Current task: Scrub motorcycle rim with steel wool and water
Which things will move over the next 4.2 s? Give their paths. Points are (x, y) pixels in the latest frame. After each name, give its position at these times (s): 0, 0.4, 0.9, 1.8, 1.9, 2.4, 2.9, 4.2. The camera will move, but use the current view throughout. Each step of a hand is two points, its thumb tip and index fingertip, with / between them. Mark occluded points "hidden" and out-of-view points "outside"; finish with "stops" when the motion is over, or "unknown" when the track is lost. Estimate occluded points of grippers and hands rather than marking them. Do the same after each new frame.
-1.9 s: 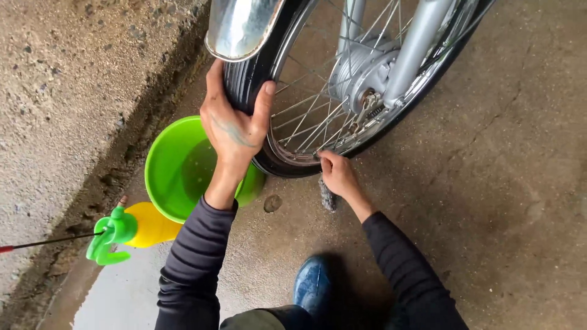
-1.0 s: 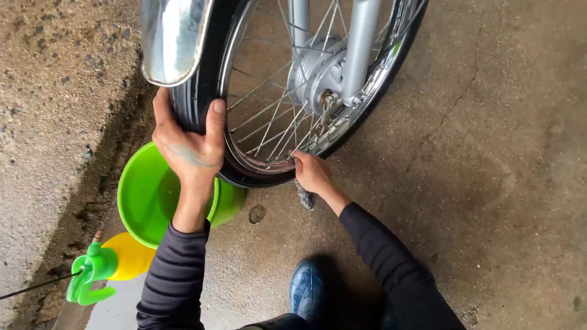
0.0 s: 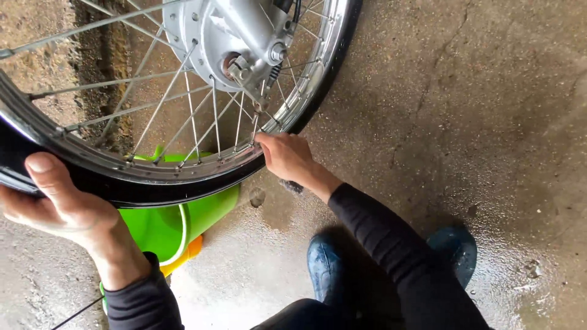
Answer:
grey steel wool scrubber: (292, 184) (295, 182) (296, 184) (300, 186) (300, 174) (301, 168) (302, 178) (299, 174)
spoked motorcycle wheel with black tire: (188, 50) (179, 50) (130, 78) (110, 93) (104, 98) (96, 88) (94, 87) (114, 65)
left hand: (38, 159)/outside (42, 159)/outside (10, 175)/outside (23, 171)/outside (17, 172)/outside (25, 172)/outside (18, 172)/outside (9, 175)/outside
right hand: (263, 147)/(257, 140) (266, 145)/(259, 138) (270, 148)/(263, 141) (276, 147)/(268, 137) (275, 134)/(268, 125) (278, 132)/(270, 126) (275, 135)/(271, 129) (273, 134)/(267, 129)

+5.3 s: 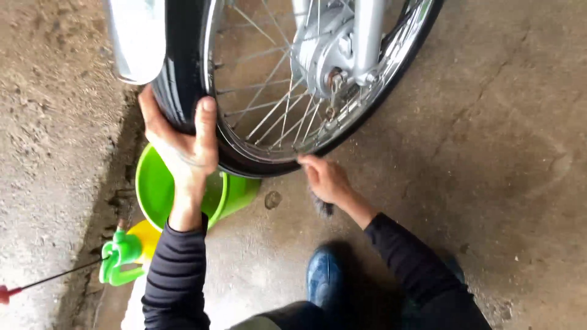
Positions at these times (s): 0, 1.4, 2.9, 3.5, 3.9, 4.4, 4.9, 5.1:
grey steel wool scrubber: (321, 204) (314, 187) (333, 189) (330, 189) (331, 186) (325, 185) (323, 184) (316, 200)
spoked motorcycle wheel with black tire: (303, 53) (292, 57) (287, 68) (279, 68) (275, 70) (276, 67) (310, 57) (303, 56)
left hand: (213, 97)/(160, 73) (206, 108)/(155, 85) (203, 106)/(156, 86) (203, 107)/(154, 87) (200, 107)/(153, 88) (203, 111)/(153, 89) (249, 158)/(215, 151) (235, 144)/(201, 137)
right hand: (307, 167)/(297, 160) (303, 154)/(297, 154) (319, 150)/(314, 147) (315, 148)/(311, 144) (316, 147)/(312, 145) (316, 146)/(312, 145) (314, 152)/(306, 153) (304, 162)/(297, 163)

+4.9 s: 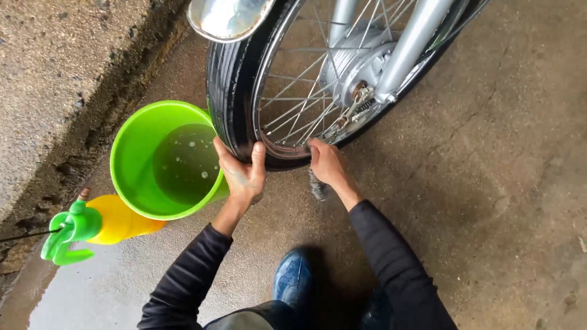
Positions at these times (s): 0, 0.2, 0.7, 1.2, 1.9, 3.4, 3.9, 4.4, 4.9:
grey steel wool scrubber: (317, 185) (310, 199) (310, 188) (316, 201) (312, 194) (311, 202) (330, 198) (330, 189) (330, 183)
spoked motorcycle wheel with black tire: (341, 64) (344, 61) (349, 58) (358, 55) (361, 57) (353, 62) stops
left hand: (260, 146)/(224, 133) (257, 128)/(222, 114) (262, 85)/(217, 63) (261, 89)/(218, 72) (259, 85)/(223, 68) (262, 86)/(225, 65) (262, 88)/(223, 66) (263, 88)/(222, 64) (266, 83)/(218, 63)
right hand: (314, 154)/(305, 154) (305, 161)/(297, 161) (302, 156)/(296, 153) (310, 163)/(302, 161) (309, 157)/(300, 158) (308, 166)/(300, 163) (323, 162)/(315, 155) (326, 153)/(319, 149) (325, 149)/(320, 142)

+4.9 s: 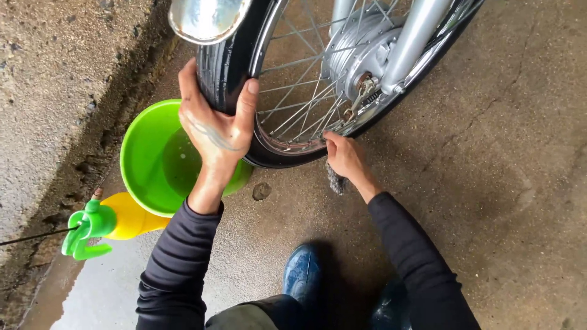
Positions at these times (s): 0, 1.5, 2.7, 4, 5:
grey steel wool scrubber: (336, 180) (323, 191) (316, 194) (326, 197) (326, 192)
spoked motorcycle wheel with black tire: (341, 55) (340, 53) (342, 58) (350, 51) (358, 53)
left hand: (252, 85)/(204, 67) (250, 123)/(210, 98) (254, 69)/(211, 55) (251, 65)/(213, 51) (255, 65)/(220, 47)
right hand: (330, 144)/(325, 137) (318, 156)/(312, 150) (307, 155)/(301, 148) (317, 159)/(309, 153) (321, 151)/(312, 147)

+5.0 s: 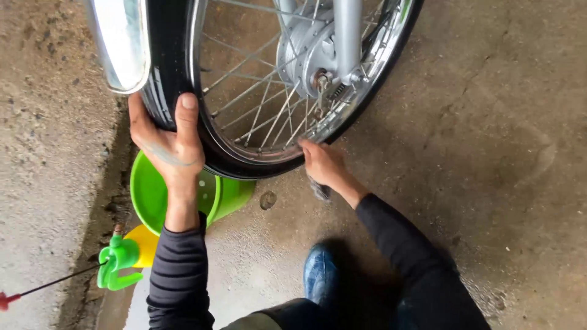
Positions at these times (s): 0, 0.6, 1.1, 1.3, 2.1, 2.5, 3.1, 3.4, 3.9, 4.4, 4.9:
grey steel wool scrubber: (320, 190) (318, 195) (323, 191) (328, 185) (331, 178) (330, 180) (318, 194) (315, 191) (316, 186) (331, 188) (323, 172)
spoked motorcycle wheel with black tire: (289, 55) (289, 55) (281, 59) (277, 56) (276, 58) (284, 56) (279, 48) (278, 48) (279, 53) (274, 61) (272, 60)
left hand: (189, 93)/(157, 83) (189, 91)/(154, 76) (188, 96)/(151, 81) (187, 94)/(153, 80) (196, 133)/(151, 114) (211, 140)/(174, 128) (188, 104)/(146, 88) (186, 106)/(146, 91) (187, 108)/(146, 93) (187, 105)/(148, 90) (187, 105)/(148, 88)
right hand: (306, 151)/(299, 149) (306, 153)/(296, 148) (313, 159)/(305, 154) (316, 147)/(308, 144) (318, 147)/(309, 135) (316, 146)/(312, 141) (302, 156)/(294, 153) (299, 156)/(294, 153) (303, 153)/(296, 150) (317, 151)/(310, 147) (309, 141)/(305, 139)

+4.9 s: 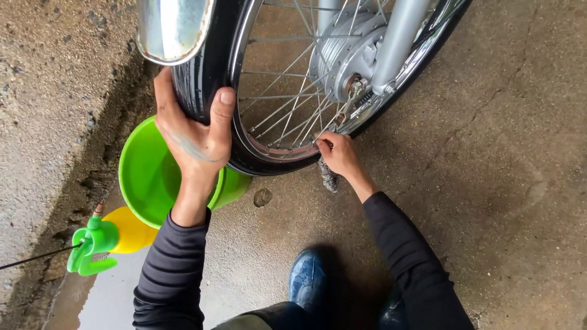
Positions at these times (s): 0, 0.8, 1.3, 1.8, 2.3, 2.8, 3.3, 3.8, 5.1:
grey steel wool scrubber: (328, 177) (332, 190) (340, 178) (335, 180) (338, 188) (345, 171) (355, 173) (330, 185) (307, 206)
spoked motorcycle wheel with black tire: (326, 57) (318, 56) (316, 54) (327, 43) (328, 43) (330, 42) (329, 50) (321, 53) (330, 55)
left hand: (225, 89)/(182, 62) (222, 90)/(183, 69) (222, 89)/(181, 67) (224, 95)/(178, 63) (218, 91)/(171, 64) (223, 93)/(178, 65) (223, 93)/(180, 64) (227, 117)/(201, 93) (230, 32)/(209, 30)
right hand: (319, 143)/(315, 140) (323, 149)/(320, 142) (330, 140)/(327, 132) (329, 145)/(326, 136) (335, 150)/(333, 141) (340, 139)/(333, 135) (347, 138)/(338, 136) (325, 150)/(318, 147) (293, 163)/(289, 157)

